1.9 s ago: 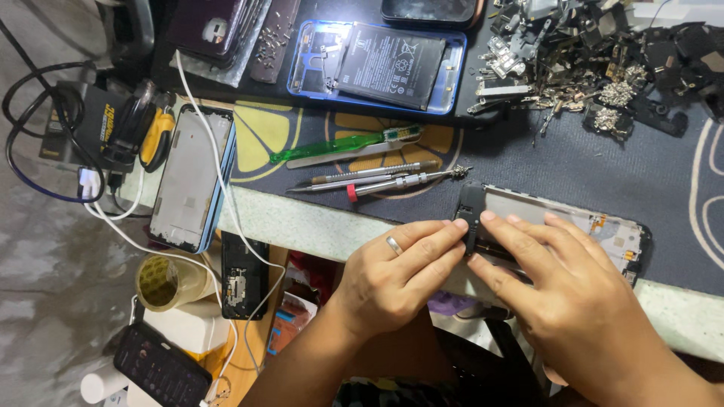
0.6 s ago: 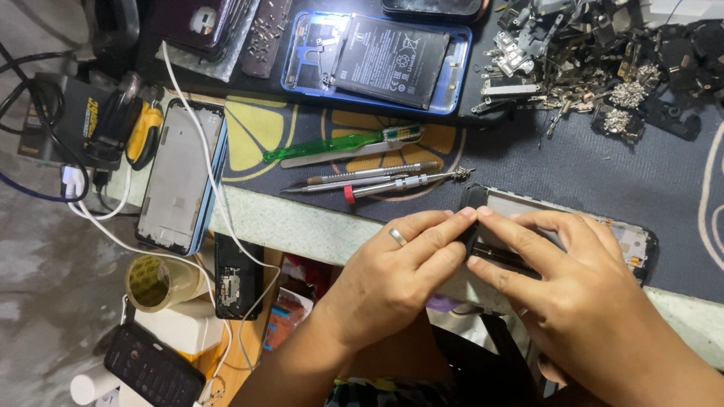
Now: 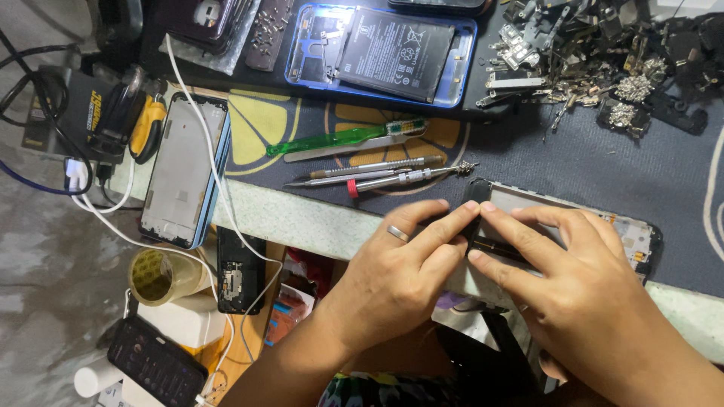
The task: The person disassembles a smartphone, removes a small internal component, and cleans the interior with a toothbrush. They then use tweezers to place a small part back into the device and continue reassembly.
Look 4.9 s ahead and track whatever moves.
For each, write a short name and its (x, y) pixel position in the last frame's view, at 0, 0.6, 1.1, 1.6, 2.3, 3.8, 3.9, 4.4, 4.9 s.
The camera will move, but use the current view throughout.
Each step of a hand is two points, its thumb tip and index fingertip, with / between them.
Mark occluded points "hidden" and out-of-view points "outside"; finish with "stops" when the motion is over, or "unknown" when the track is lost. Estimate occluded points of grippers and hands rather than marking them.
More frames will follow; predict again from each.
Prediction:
left hand: (451, 268)/(457, 242) (450, 263)/(458, 237) (455, 274)/(458, 253) (456, 272)/(460, 249) (443, 262)/(444, 247) (446, 266)/(469, 244) (446, 264)/(469, 243) (467, 269)/(472, 251) (438, 265)/(468, 249)
right hand: (523, 296)/(479, 254) (512, 296)/(482, 253) (521, 303)/(482, 252) (514, 292)/(481, 253) (515, 293)/(481, 256) (530, 256)/(481, 223) (531, 256)/(480, 223) (561, 323)/(590, 296) (576, 325)/(586, 308)

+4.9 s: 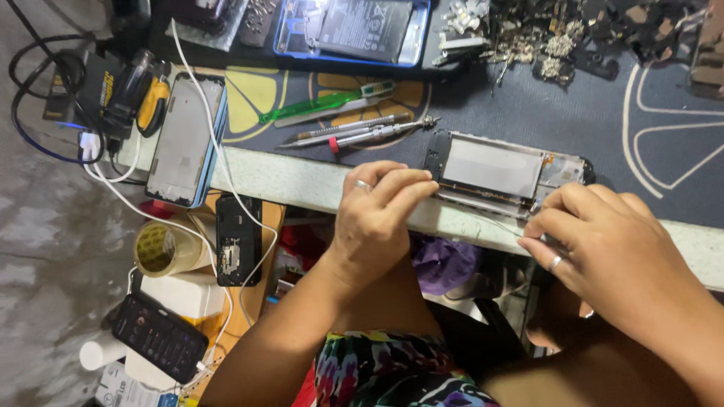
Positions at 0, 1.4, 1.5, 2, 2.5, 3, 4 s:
left hand: (408, 201)/(432, 184) (411, 203)/(431, 191) (417, 206)/(438, 187) (420, 218)/(459, 191) (433, 230)/(471, 196) (453, 229)/(512, 209) (437, 219)/(481, 177)
right hand: (530, 252)/(538, 238) (551, 234)/(561, 222) (553, 232)/(563, 220) (551, 234)/(559, 222) (548, 236)/(557, 225) (550, 234)/(558, 221) (527, 233)/(536, 222)

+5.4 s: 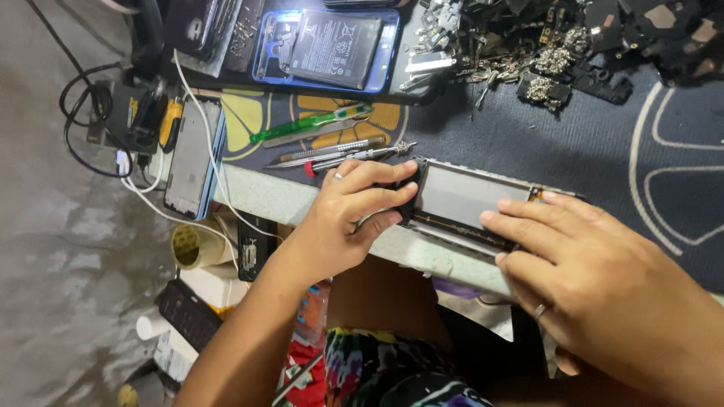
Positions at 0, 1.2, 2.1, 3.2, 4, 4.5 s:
silver precision screwdriver with red cap: (353, 158) (353, 158) (353, 156) (350, 176) (351, 180) (346, 170)
left hand: (398, 218)/(412, 190) (387, 223)/(390, 206) (339, 170)/(332, 150) (330, 185)/(319, 172) (343, 188)/(303, 163) (345, 185)/(281, 145)
right hand: (515, 295)/(514, 266) (413, 258)/(401, 234) (394, 249)/(404, 234) (400, 188)/(402, 164) (404, 187)/(416, 179) (405, 190)/(412, 182)

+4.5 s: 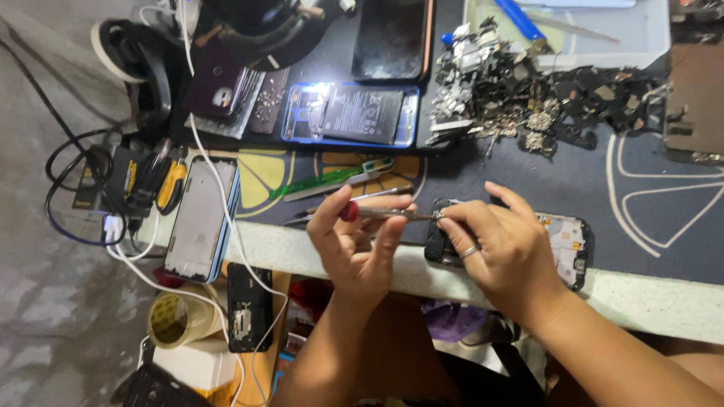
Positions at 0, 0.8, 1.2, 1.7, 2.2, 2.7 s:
silver precision screwdriver with red cap: (388, 213) (383, 209) (381, 207) (365, 205) (376, 202) (379, 202)
left hand: (399, 224)/(345, 192) (395, 221)/(342, 187) (391, 213)/(339, 180) (367, 207)/(316, 177) (377, 207)/(329, 175) (379, 205)/(334, 173)

